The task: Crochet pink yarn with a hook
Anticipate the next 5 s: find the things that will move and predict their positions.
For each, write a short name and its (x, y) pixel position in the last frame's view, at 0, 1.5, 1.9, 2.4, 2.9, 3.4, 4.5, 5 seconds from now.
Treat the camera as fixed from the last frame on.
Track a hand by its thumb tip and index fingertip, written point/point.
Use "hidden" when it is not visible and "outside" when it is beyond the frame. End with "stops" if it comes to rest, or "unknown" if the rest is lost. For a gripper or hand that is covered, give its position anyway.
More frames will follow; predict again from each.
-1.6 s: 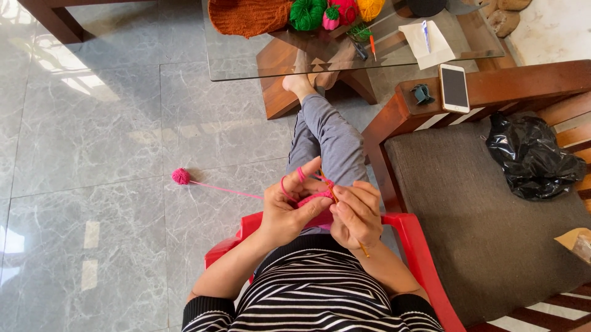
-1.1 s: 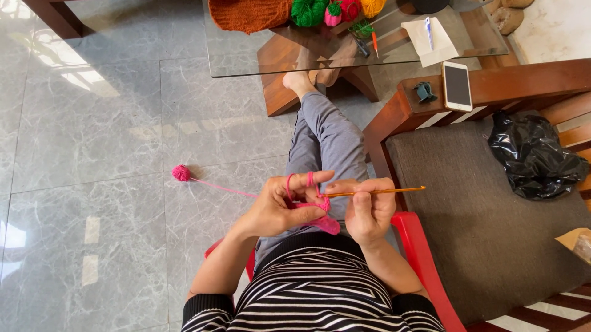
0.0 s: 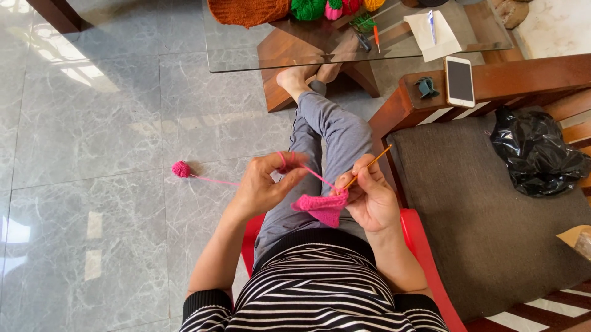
orange crochet hook: (367, 167) (378, 202) (358, 208) (379, 187) (377, 197) (353, 219) (375, 178) (374, 186)
pink crochet piece: (322, 207) (325, 213) (320, 203) (314, 208) (306, 208) (310, 204) stops
left hand: (306, 171)/(307, 162) (343, 212)/(307, 142) (332, 200)/(293, 150) (334, 208)/(321, 149) (324, 203)/(322, 153) (321, 191)/(311, 145) (328, 208)/(324, 153) (328, 198)/(327, 158)
right hand: (362, 171)/(358, 174) (356, 199)/(356, 194) (337, 190)/(342, 189) (361, 191)/(357, 189) (354, 199)/(352, 196) (328, 203)/(333, 199) (362, 183)/(359, 184) (352, 191)/(350, 188)

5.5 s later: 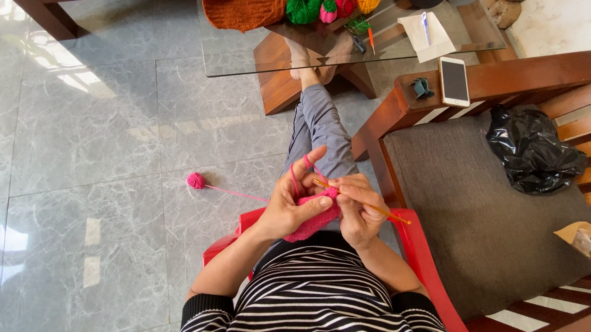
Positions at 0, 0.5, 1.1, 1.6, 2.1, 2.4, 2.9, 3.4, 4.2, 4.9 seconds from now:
orange crochet hook: (362, 202) (339, 215) (368, 214) (371, 194) (350, 200) (348, 206) (340, 209) (362, 219) (356, 241) (370, 200)
pink crochet piece: (313, 215) (315, 208) (308, 216) (301, 229) (307, 224) (312, 219) (305, 221) (299, 219) (291, 227) (300, 227)
left hand: (331, 203)/(323, 149) (331, 201)/(310, 153) (324, 200)/(320, 163) (319, 221)/(330, 195) (330, 211)/(313, 141) (330, 201)/(302, 142) (322, 212)/(298, 138) (313, 205)/(307, 143) (299, 216)/(328, 177) (322, 217)/(330, 175)
right hand: (342, 194)/(340, 192) (326, 210)/(324, 208) (353, 210)/(349, 203) (363, 196)/(358, 196) (340, 198)/(335, 195) (331, 203)/(331, 195) (329, 213)/(326, 204) (346, 219)/(340, 209) (339, 243)/(332, 236) (359, 204)/(351, 200)

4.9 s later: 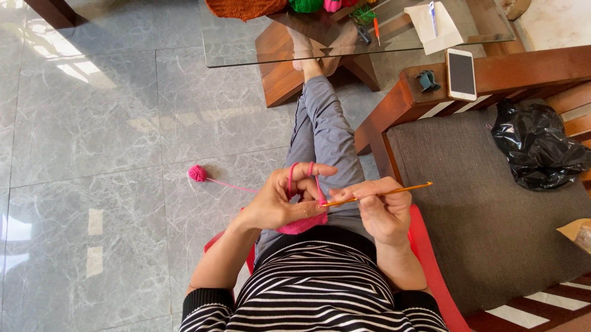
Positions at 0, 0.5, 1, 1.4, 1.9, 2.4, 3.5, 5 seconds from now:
orange crochet hook: (376, 195) (371, 180) (374, 179) (376, 191) (379, 178) (380, 182) (353, 210) (383, 182)
pink crochet piece: (304, 222) (321, 201) (322, 193) (321, 196) (313, 201) (305, 203) (313, 200) (317, 206)
left hand: (326, 212)/(334, 169) (325, 219)/(330, 150) (329, 196)/(325, 143) (334, 187)/(329, 148) (329, 200)/(319, 144) (324, 198)/(324, 156) (331, 193)/(315, 139) (326, 193)/(327, 163)
right hand: (365, 199)/(356, 195) (370, 180)/(360, 178) (375, 176)/(366, 176) (361, 184)/(357, 180) (373, 178)/(364, 175) (372, 182)/(363, 181) (334, 200)/(336, 196) (377, 183)/(366, 181)

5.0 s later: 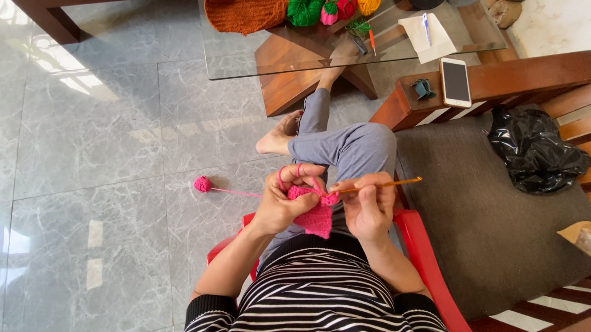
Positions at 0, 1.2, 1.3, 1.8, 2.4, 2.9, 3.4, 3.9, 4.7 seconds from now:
orange crochet hook: (377, 185) (355, 202) (358, 202) (356, 199) (346, 202) (370, 211) (373, 192) (356, 197) (360, 209)
pink crochet piece: (313, 210) (313, 226) (314, 227) (316, 207) (310, 212) (305, 209) (304, 221) (317, 208) (305, 209)
small pink yarn ball: (202, 184) (202, 184) (202, 184) (190, 195) (200, 192) stops
left hand: (321, 198)/(321, 168) (301, 211)/(287, 131) (298, 186)/(290, 171) (331, 211)/(271, 136) (324, 212)/(288, 134) (321, 202)/(314, 149) (320, 213)/(328, 164) (331, 208)/(314, 148) (314, 197)/(300, 144)
right hand: (370, 187)/(360, 185) (356, 203)/(347, 204) (360, 204)/(351, 205) (346, 199)/(341, 192) (335, 204)/(333, 199) (354, 207)/(351, 204) (368, 194)/(358, 194) (349, 196)/(340, 193) (341, 210)/(336, 199)

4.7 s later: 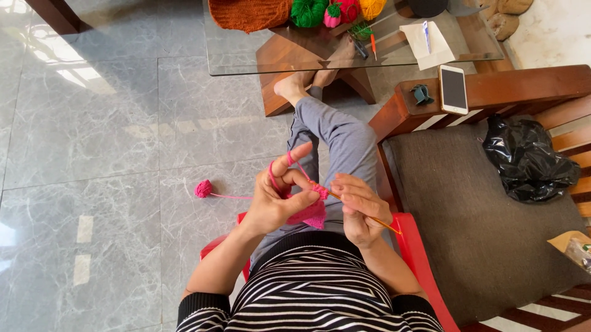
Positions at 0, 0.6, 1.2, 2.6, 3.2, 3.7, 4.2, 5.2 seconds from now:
orange crochet hook: (364, 211) (369, 215) (373, 216) (397, 197) (390, 193) (376, 189) (362, 216) (377, 201)
pink crochet piece: (310, 209) (300, 217) (301, 219) (333, 237) (333, 227) (326, 221) (327, 206) (311, 209)
left hand: (320, 197)/(307, 145) (311, 203)/(325, 165) (315, 210)/(329, 178) (309, 193)/(285, 200) (270, 220)/(279, 235) (298, 239)/(339, 172) (344, 209)/(338, 157) (329, 202)/(338, 173)
right hand: (346, 211)/(340, 201) (355, 215)/(349, 208) (357, 217)/(351, 212) (404, 195)/(394, 199) (396, 191)/(386, 195) (379, 191)/(366, 192) (350, 208)/(350, 211) (357, 200)/(351, 196)

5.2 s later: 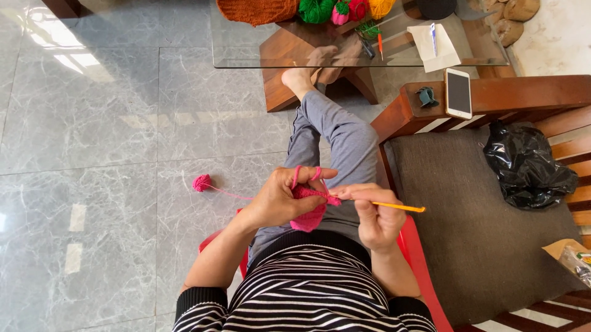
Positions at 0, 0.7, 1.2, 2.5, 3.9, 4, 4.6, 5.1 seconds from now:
orange crochet hook: (379, 203) (344, 210) (365, 223) (340, 209) (356, 204) (353, 209) (352, 213) (366, 227)
left hand: (329, 202)/(340, 173) (340, 199)/(333, 154) (321, 200)/(319, 192) (326, 209)/(306, 135) (333, 201)/(319, 139) (337, 204)/(322, 140) (329, 212)/(322, 150) (322, 203)/(330, 165)
right hand: (359, 202)/(352, 196) (331, 203)/(335, 199) (353, 221)/(351, 214) (332, 215)/(328, 206) (348, 203)/(343, 194) (341, 205)/(338, 197) (339, 213)/(336, 203) (357, 228)/(351, 215)

